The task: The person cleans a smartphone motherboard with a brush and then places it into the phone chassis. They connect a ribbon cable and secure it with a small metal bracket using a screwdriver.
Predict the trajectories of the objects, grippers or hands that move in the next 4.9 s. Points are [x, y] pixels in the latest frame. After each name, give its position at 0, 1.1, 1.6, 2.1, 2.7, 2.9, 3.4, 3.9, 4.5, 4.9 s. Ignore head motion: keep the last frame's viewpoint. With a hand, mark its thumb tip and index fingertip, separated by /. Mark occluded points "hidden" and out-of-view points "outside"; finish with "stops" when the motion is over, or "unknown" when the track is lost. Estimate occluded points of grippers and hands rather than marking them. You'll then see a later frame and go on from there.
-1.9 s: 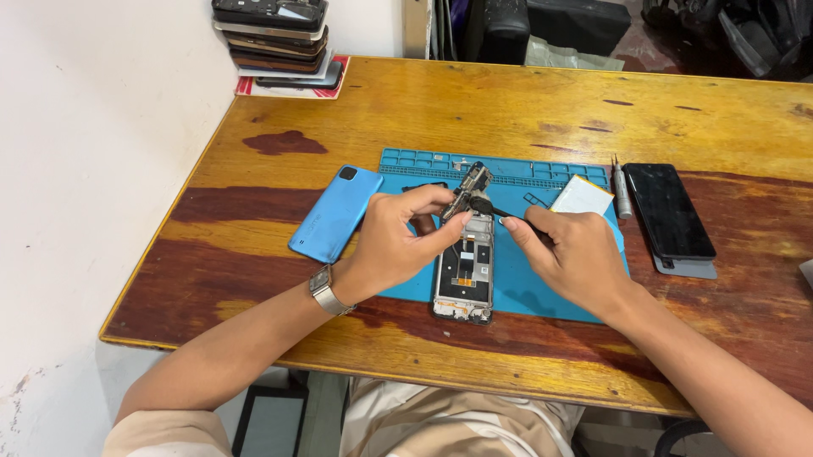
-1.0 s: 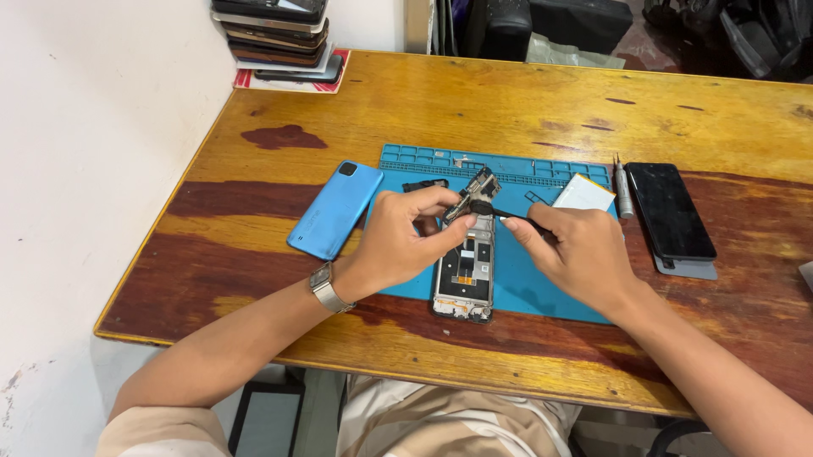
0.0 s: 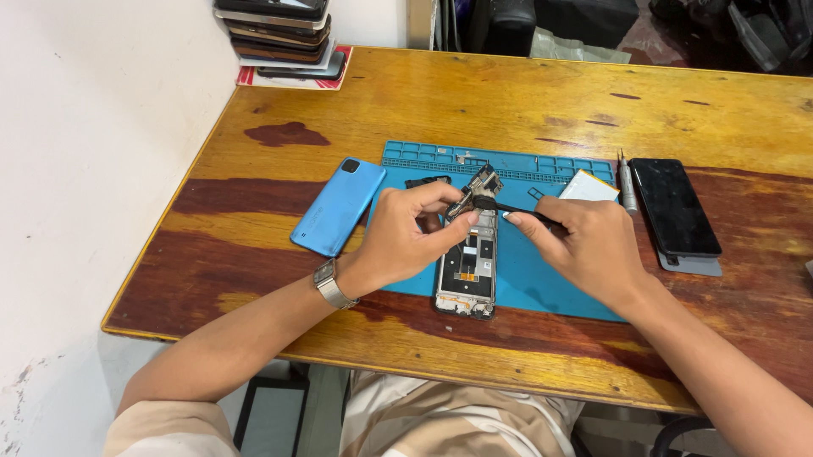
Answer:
smartphone motherboard: [474, 193] [475, 194] [469, 179] [480, 188] [470, 179] [470, 177] [481, 184] [477, 185] [480, 215] [464, 195]
black cleaning brush: [523, 213] [528, 208] [533, 204] [561, 176] [529, 197] [536, 187] [548, 175] [534, 190] [530, 190] [521, 213]
left hand: [474, 219]/[467, 215] [475, 221]/[478, 211] [469, 206]/[475, 191] [471, 211]/[479, 198] [464, 202]/[474, 187] [464, 198]/[474, 182] [469, 206]/[478, 193] [470, 210]/[478, 188] [453, 216]/[471, 211] [436, 191]/[457, 186]
right hand: [514, 221]/[533, 217] [515, 213]/[537, 227] [523, 211]/[540, 216] [552, 174]/[565, 202] [527, 203]/[534, 212] [534, 194]/[543, 198] [546, 181]/[553, 189] [532, 196]/[541, 197] [531, 197]/[541, 195] [523, 215]/[531, 218]

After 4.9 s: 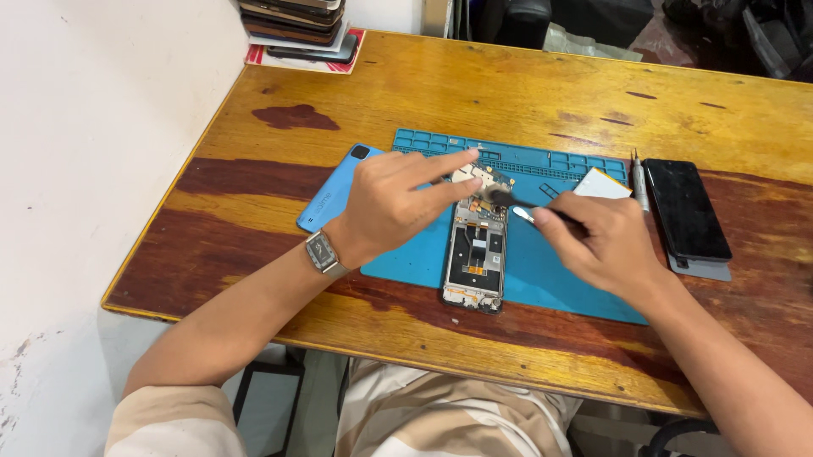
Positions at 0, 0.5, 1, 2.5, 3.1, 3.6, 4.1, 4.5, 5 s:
smartphone motherboard: [481, 189] [476, 182] [472, 188] [509, 227] [496, 219] [506, 218] stops
black cleaning brush: [536, 211] [545, 207] [520, 224] [537, 195] [528, 216] [519, 223] [516, 226] [532, 212] [525, 216]
left hand: [453, 183]/[475, 179] [453, 183]/[468, 178] [459, 190]/[465, 187] [498, 233]/[507, 222] [501, 228]/[491, 223] [504, 247]/[506, 226] [506, 245]/[508, 226] [500, 232]/[500, 221] [503, 242]/[506, 220]
right hand: [538, 212]/[546, 216] [540, 209]/[550, 216] [517, 230]/[537, 241] [526, 216]/[522, 221] [523, 224]/[522, 210] [524, 228]/[521, 207] [524, 233]/[522, 211] [528, 220]/[524, 205] [524, 225]/[520, 209]

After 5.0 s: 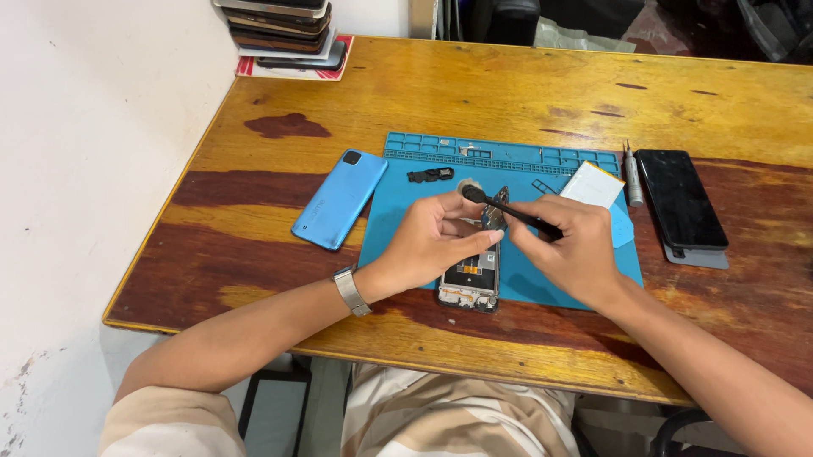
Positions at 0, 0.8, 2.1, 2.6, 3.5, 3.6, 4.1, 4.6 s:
smartphone motherboard: [494, 213] [445, 165] [436, 157] [444, 162] [453, 170] [459, 176] [472, 187] [492, 187]
black cleaning brush: [512, 212] [510, 199] [511, 196] [505, 204] [561, 174] [562, 178] [556, 198] [556, 198]
left hand: [492, 239]/[494, 217] [452, 176]/[462, 166] [445, 165]/[456, 161] [448, 172]/[463, 176] [460, 181]/[458, 177] [466, 188]/[464, 182] [455, 173]/[471, 180] [471, 192]/[481, 197]
right hand: [511, 221]/[507, 206] [516, 202]/[516, 216] [514, 202]/[522, 221] [506, 211]/[515, 219] [554, 182]/[572, 188] [552, 185]/[570, 190] [526, 194]/[531, 186] [502, 223]/[511, 174]

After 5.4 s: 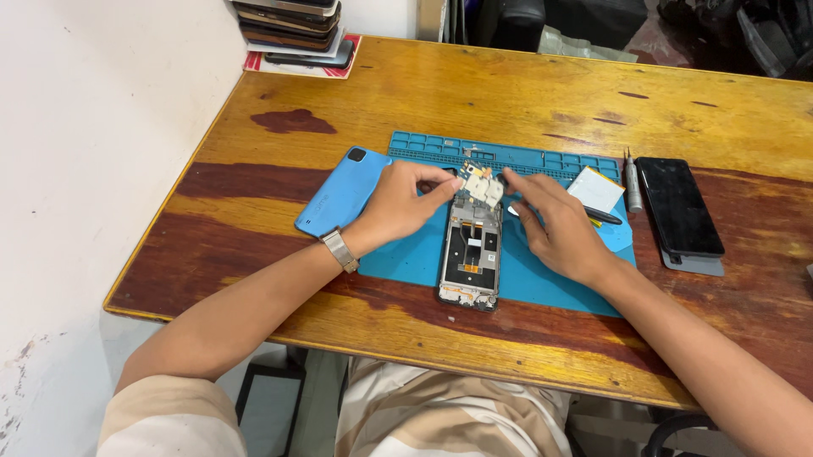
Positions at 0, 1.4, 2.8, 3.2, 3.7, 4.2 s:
right hand: [511, 209]/[502, 165] [495, 221]/[511, 225] [511, 236]/[496, 218] [512, 240]/[494, 220] [517, 237]/[508, 223] [518, 236]/[511, 224]

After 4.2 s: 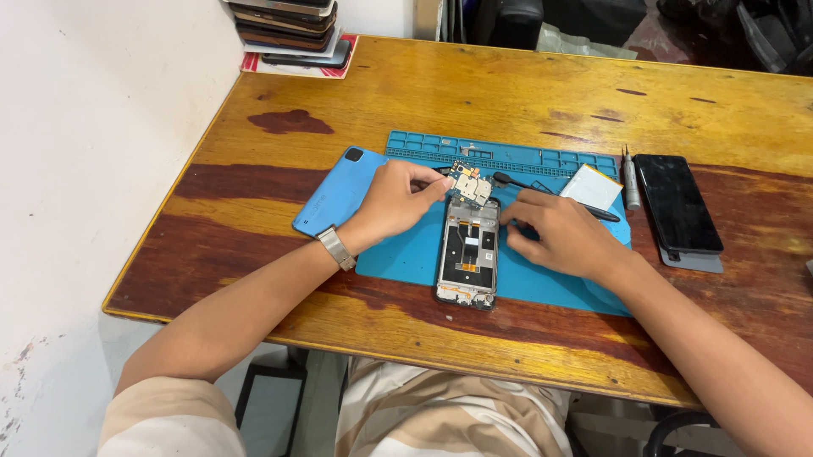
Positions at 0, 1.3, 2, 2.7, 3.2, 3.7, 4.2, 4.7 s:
smartphone motherboard: [470, 185] [481, 186] [472, 179] [477, 195] [478, 197] [478, 201] [475, 205] [475, 207]
left hand: [450, 183]/[447, 189] [457, 190]/[461, 188] [449, 183]/[452, 182] [455, 196]/[452, 202] stops
right hand: [514, 235]/[507, 223] [503, 212]/[503, 162] [510, 226]/[492, 202] [499, 228]/[506, 220] [497, 225]/[498, 180] [496, 221]/[492, 182] [499, 222]/[492, 186] [492, 227]/[492, 190]

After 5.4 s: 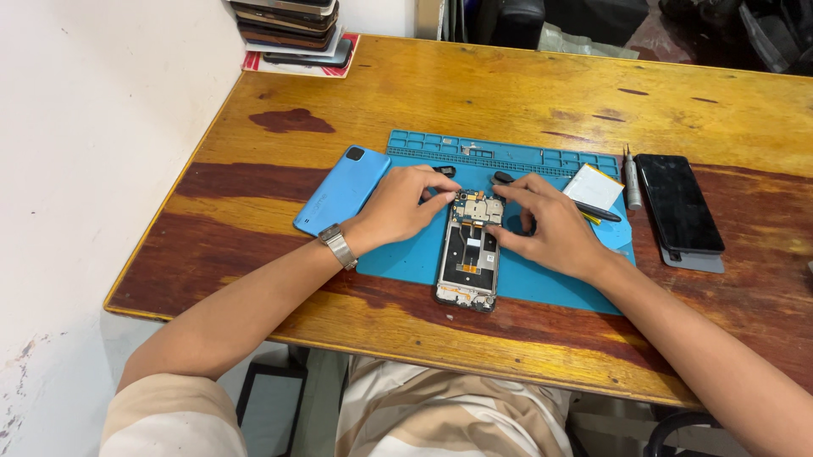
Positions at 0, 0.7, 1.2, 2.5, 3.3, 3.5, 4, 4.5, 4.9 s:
left hand: [449, 198]/[456, 189] [450, 203]/[458, 191] [461, 214]/[458, 192] [459, 227]/[460, 191] stops
right hand: [491, 236]/[495, 189] [490, 236]/[494, 200] [490, 232]/[492, 197] [500, 244]/[512, 231] [496, 235]/[508, 201] [500, 233]/[504, 201] [510, 222]/[503, 204] [510, 223]/[511, 217] [522, 227]/[535, 223]

